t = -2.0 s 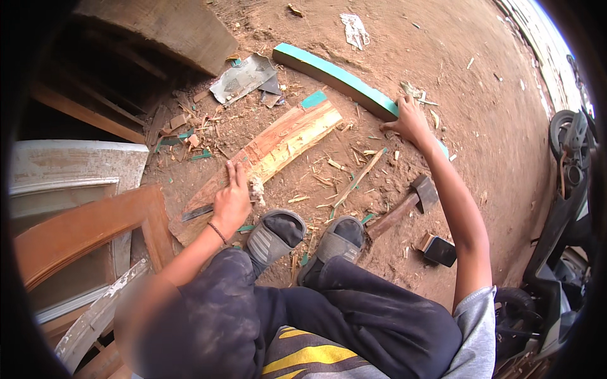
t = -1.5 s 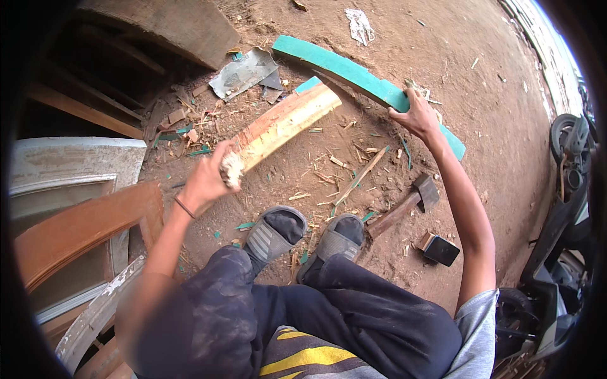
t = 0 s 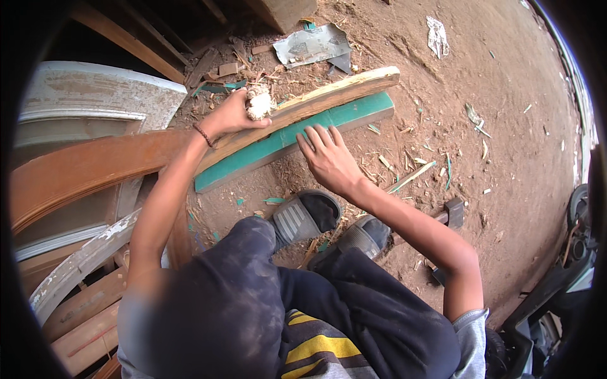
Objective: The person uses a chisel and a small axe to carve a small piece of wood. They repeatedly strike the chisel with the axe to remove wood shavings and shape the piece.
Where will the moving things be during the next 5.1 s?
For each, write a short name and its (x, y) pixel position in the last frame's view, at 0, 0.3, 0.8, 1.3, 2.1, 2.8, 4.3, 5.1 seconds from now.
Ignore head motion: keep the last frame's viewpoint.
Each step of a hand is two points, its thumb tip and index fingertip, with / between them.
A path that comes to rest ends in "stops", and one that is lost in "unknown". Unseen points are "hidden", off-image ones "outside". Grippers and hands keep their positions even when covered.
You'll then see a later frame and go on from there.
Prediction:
chisel with frayed wooden handle: (254, 104) (259, 143) (264, 131) (407, 45) (426, 123) (409, 81) (333, 101) (331, 107)
small axe: (442, 217) (442, 217) (442, 217) (438, 222) (449, 227) (470, 187) (464, 245) (464, 245)
rough chiseled wood piece: (294, 110) (305, 122) (316, 114) (316, 114) (316, 114) (316, 114) (327, 118) (327, 116)
curved teal painted wood piece: (294, 138) (323, 145) (323, 145) (323, 145) (323, 145) (323, 145) (330, 142) (357, 142)
left hand: (268, 124)/(259, 96) (276, 150)/(278, 128) (294, 136)/(284, 126) (432, 71)/(424, 70) (438, 135)/(447, 133) (430, 95)/(432, 87) (333, 133)/(338, 77) (333, 127)/(337, 92)
right hand: (313, 157)/(302, 133) (347, 149)/(348, 139) (442, 179)/(445, 175) (415, 217)/(426, 224) (443, 224)/(437, 228) (436, 186)/(428, 188) (364, 128)/(400, 112) (352, 129)/(395, 124)

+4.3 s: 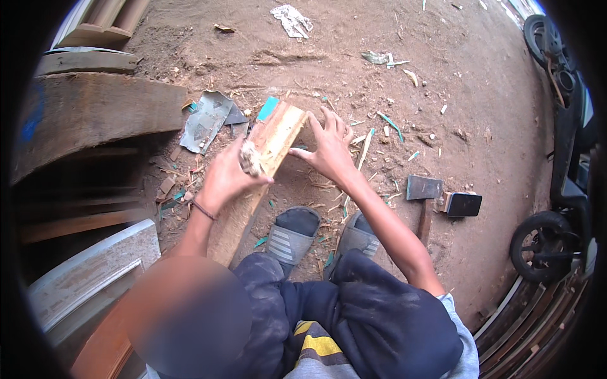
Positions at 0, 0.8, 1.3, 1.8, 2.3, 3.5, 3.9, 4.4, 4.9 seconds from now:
chisel with frayed wooden handle: (249, 156) (252, 160) (256, 164) (313, 122) (304, 110) (327, 111) (242, 62) (279, 64) (297, 66)
small axe: (427, 204) (427, 204) (427, 204) (429, 203) (427, 210) (381, 152) (337, 141) (337, 144) (345, 134)
rough chiseled wood piece: (252, 175) (253, 172) (259, 179) (241, 168) stops
curved teal painted wood piece: (266, 194) (270, 187) (275, 177) stops
left hand: (268, 181)/(239, 134) (265, 174)/(249, 144) (273, 170)/(252, 143) (338, 129)/(335, 122) (323, 112)/(325, 101) (349, 112)/(354, 102) (252, 30)/(248, 37) (299, 13)/(296, 16) (338, 22)/(328, 21)
right hand: (291, 154)/(310, 115) (283, 161)/(314, 127) (427, 175)/(439, 170) (419, 210)/(430, 207) (417, 202)/(411, 202) (393, 178)/(392, 174) (372, 172)/(374, 172) (372, 174)/(373, 174) (375, 173)/(378, 170)

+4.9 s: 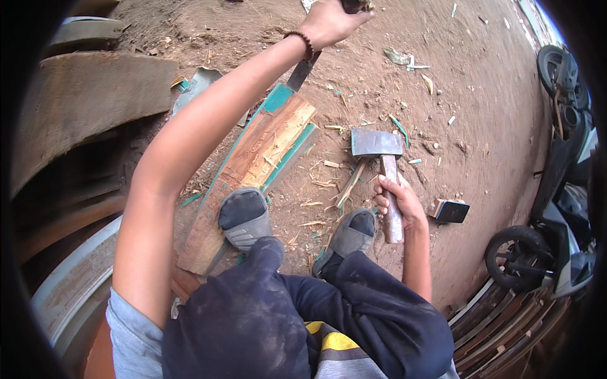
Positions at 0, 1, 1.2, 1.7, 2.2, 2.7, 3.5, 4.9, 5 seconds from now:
chisel with frayed wooden handle: (313, 52) (306, 45) (295, 54) (255, 57) (249, 52) (249, 55) (259, 47) (245, 58) (251, 58)
small axe: (388, 169) (392, 171) (392, 168) (392, 166) (419, 76) (376, 139) hidden (221, 9) (210, 14)
left hand: (372, 13)/(359, 9) (366, 8)/(358, 0) (341, 17)/(332, 19) (267, 8)/(264, 18) (259, 23)/(264, 38) (259, 27)/(261, 51) (272, 37)/(271, 28) (254, 21)/(259, 29) (251, 25)/(251, 38)
right hand: (380, 179)/(381, 175) (380, 173)/(384, 174) (382, 169)/(386, 171) (382, 171)/(385, 166) (404, 108)/(401, 92) (373, 158)/(379, 153) outside (264, 65)/(300, 60) (249, 67)/(291, 64)

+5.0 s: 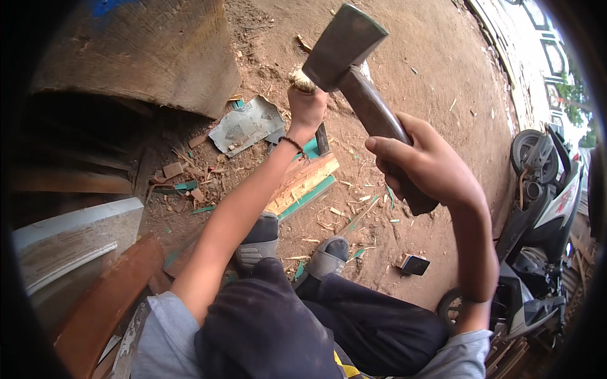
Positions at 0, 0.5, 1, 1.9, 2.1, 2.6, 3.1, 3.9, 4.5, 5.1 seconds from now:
chisel with frayed wooden handle: (313, 112) (318, 99) (330, 98) (331, 102) (326, 107) (316, 105) (311, 104) (313, 110) (304, 113) (307, 112)
small axe: (365, 99) (433, 134) (455, 135) (559, 94) (373, 109) (485, 124) (508, 136) (421, 44) (360, 102) (447, 101)
left hand: (323, 85)/(321, 97) (331, 72)/(325, 87) (350, 92)/(346, 95) (345, 102)/(346, 100) (349, 96)/(347, 97) (327, 74)/(318, 85) (323, 85)/(323, 103) (326, 90)/(326, 100) (310, 78)/(305, 87) (317, 81)/(306, 97)
right hand: (369, 143)/(380, 147) (432, 163)/(427, 167) (459, 166)/(450, 167) (531, 72)/(505, 85) (390, 134)/(396, 135) (488, 178)/(459, 170) (505, 167)/(483, 150) (409, 61)/(407, 74) (358, 131)/(366, 139) (445, 119)/(436, 131)

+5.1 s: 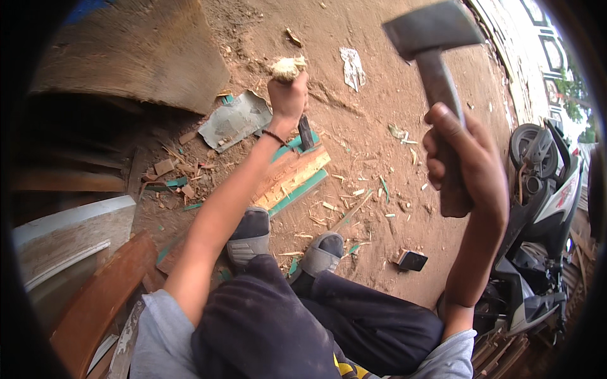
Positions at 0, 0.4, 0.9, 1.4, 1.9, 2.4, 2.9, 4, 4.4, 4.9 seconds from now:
chisel with frayed wooden handle: (297, 104) (300, 108) (308, 106) (302, 112) (274, 120) (244, 139) (262, 140) (280, 129) (199, 247) (197, 331)
small axe: (439, 85) (315, 59) (386, 44) (389, 112) (390, 182) stops
rough chiseled wood piece: (273, 185) (273, 185) (273, 185) (273, 185) (273, 185) (273, 185) (273, 185) (273, 185) (253, 211) (249, 228)
left hand: (307, 72)/(296, 89) (311, 74)/(305, 88) (312, 76)/(305, 90) (307, 78)/(303, 84) (295, 80)/(280, 89) (257, 96)/(247, 106) (273, 96)/(262, 107) (298, 84)/(278, 100) (180, 191)/(176, 227) (166, 312)/(177, 328)
right hand: (437, 104)/(428, 118) (318, 80)/(337, 89) outside/(353, 16) (389, 126)/(390, 139) (386, 189)/(396, 187) (319, 167)/(308, 158) (370, 131)/(373, 123) (368, 135)/(360, 126) (306, 174)/(282, 129) (290, 184)/(296, 149)

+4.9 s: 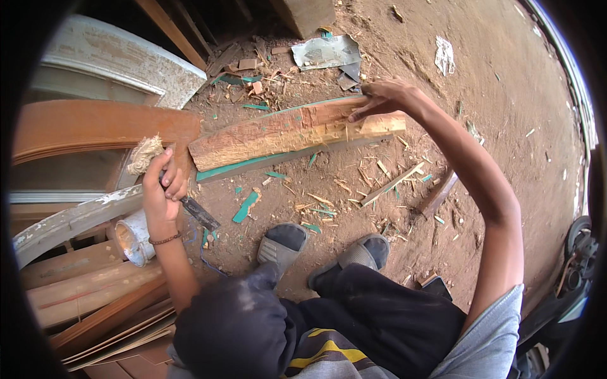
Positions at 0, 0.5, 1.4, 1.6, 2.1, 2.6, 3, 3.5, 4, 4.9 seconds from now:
chisel with frayed wooden handle: (175, 189) (168, 181) (216, 189) (231, 190) (385, 126) (344, 108) (238, 132) (206, 170) (200, 172) (239, 160)
rough chiseled wood piece: (294, 133) (284, 145) (264, 182) (275, 181) (358, 183) (333, 164) (333, 164) (324, 173) (338, 152) (335, 157)
left hand: (163, 147)/(160, 169) (159, 147)/(159, 164) (229, 173)/(229, 175) (252, 183)/(248, 183) (378, 148)/(374, 145) (349, 123)/(348, 114) (257, 143)/(256, 132) (222, 172)/(221, 166) (210, 149)/(208, 175) (253, 144)/(251, 150)
right hand: (354, 123)/(373, 101) (364, 175)/(394, 156) (290, 262)/(311, 258) (296, 268)/(313, 263) (318, 220)/(307, 222) (244, 223)/(259, 231) (356, 199)/(341, 147) (358, 185)/(349, 142) (381, 163)/(381, 120) (353, 174)/(339, 122)

